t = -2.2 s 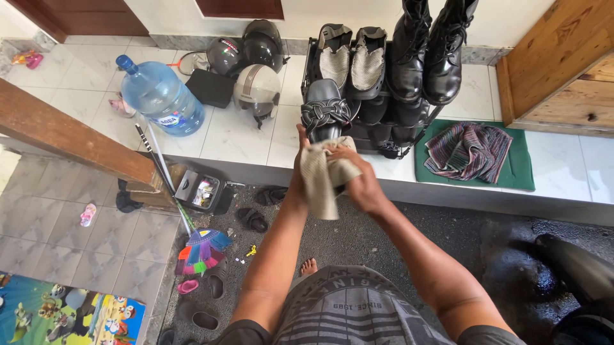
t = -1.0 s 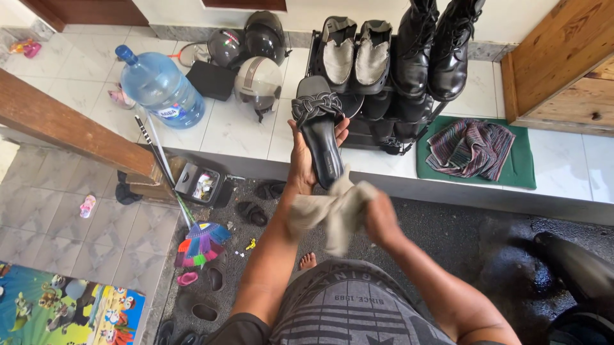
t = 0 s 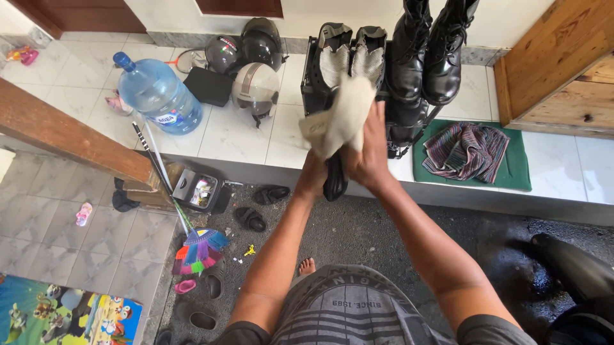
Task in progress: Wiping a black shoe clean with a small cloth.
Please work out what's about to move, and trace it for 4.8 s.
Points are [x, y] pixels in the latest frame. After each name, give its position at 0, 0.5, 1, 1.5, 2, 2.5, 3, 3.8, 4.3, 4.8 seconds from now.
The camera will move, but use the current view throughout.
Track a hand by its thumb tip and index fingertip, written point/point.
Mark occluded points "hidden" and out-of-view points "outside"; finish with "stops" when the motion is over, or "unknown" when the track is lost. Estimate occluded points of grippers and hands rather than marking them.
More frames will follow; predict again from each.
black slide sandal with braided strap: [335, 158] [334, 107] [311, 129] [312, 117] [316, 138] [320, 146] [328, 148] [332, 155] [336, 160] [328, 154]
small beige cloth: [341, 117] [322, 151] [368, 201] [311, 170] [397, 209] [359, 216] [368, 162] [348, 173] [347, 164] [352, 180]
left hand: [324, 139]/[341, 129] [329, 135]/[354, 136] [276, 123]/[323, 113] [297, 122]/[336, 110] [310, 130]/[315, 125] [318, 146]/[302, 123] [328, 154]/[315, 127] [337, 159]/[321, 145] [342, 157]/[330, 147] [302, 142]/[335, 139]
right hand: [354, 127]/[344, 104] [334, 160]/[335, 133] [349, 205]/[350, 183] [333, 197]/[323, 175] [415, 170]/[390, 169] [369, 203]/[351, 208] [371, 164]/[367, 155] [379, 129]/[369, 126] [368, 138]/[363, 129] [366, 182]/[360, 176]

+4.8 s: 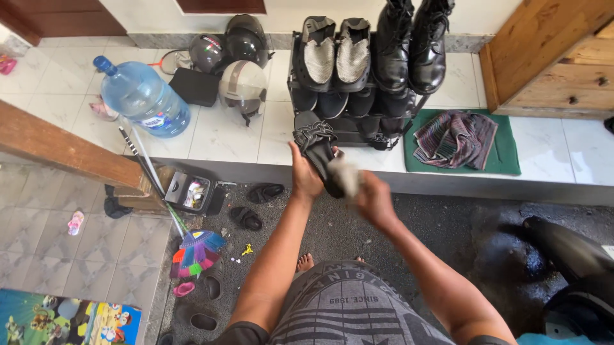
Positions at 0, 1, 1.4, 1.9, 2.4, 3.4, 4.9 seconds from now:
black slide sandal with braided strap: [319, 152] [333, 138] [337, 139] [335, 133] [339, 156] [347, 162] [302, 136]
small beige cloth: [344, 177] [335, 157] [334, 164] [334, 153] [379, 135] [339, 111] [343, 188]
left hand: [292, 142]/[326, 137] [308, 143]/[341, 143] [314, 142]/[341, 144] [312, 142]/[345, 142] [313, 144]/[345, 144] [331, 146]/[354, 146] [284, 126]/[308, 118]
right hand: [358, 179]/[352, 173] [346, 174]/[342, 158] [344, 189]/[334, 167] [345, 172]/[341, 158] [382, 146]/[381, 134] [360, 114]/[349, 93] [357, 194]/[351, 174]

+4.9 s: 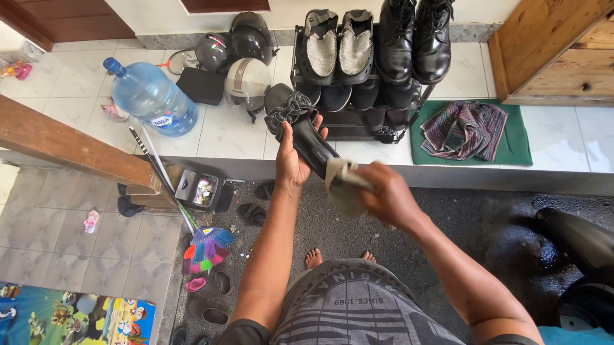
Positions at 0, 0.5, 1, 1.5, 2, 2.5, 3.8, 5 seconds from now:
black slide sandal with braided strap: [302, 132] [298, 130] [327, 157] [348, 169] [356, 184] [368, 179] [367, 192] [357, 158]
small beige cloth: [345, 184] [313, 167] [370, 166] [358, 164] [346, 162] [324, 167] [348, 193] [327, 175]
left hand: [283, 122]/[308, 113] [284, 129]/[309, 122] [308, 143]/[332, 137] [344, 160]/[351, 163] [351, 177]/[357, 179] [317, 165]/[329, 164] [355, 182]/[359, 183] [333, 177]/[335, 173]
right hand: [359, 189]/[353, 170] [327, 188]/[321, 169] [397, 143]/[380, 143] [388, 131]/[362, 142] [382, 159]/[380, 156] [411, 162]/[404, 167] [370, 217]/[368, 212] [357, 177]/[356, 175]

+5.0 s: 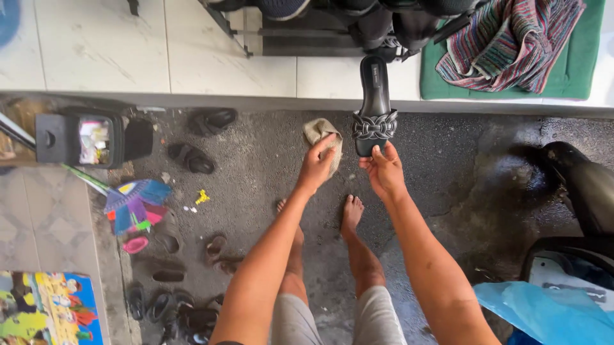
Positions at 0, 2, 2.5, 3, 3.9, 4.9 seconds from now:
small beige cloth: [323, 142] [332, 89] [330, 82] [328, 74] [338, 161] [307, 172]
left hand: [335, 149]/[336, 135] [345, 94]/[335, 79] [343, 97]/[336, 71] [343, 96]/[336, 68] [341, 156]/[328, 135] [284, 152]/[288, 148]

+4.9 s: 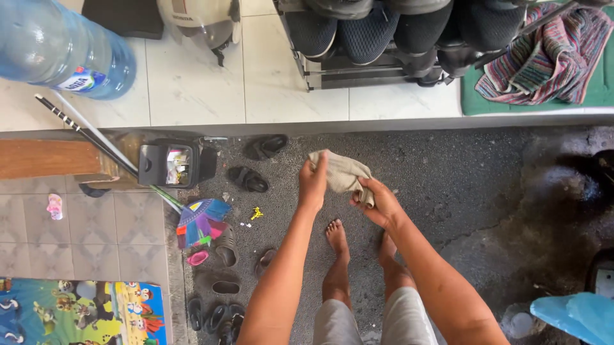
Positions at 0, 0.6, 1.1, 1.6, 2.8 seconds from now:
small beige cloth: [343, 173] [350, 77] [338, 72] [335, 74] [333, 90]
left hand: [323, 155]/[326, 152] [322, 188]/[319, 183] [325, 187]/[325, 181] [335, 155]/[329, 143] [331, 127]/[322, 96]
right hand: [362, 177]/[354, 177] [355, 78]/[353, 69] [341, 84]/[340, 84] [335, 89]/[340, 85] [357, 114]/[370, 85]

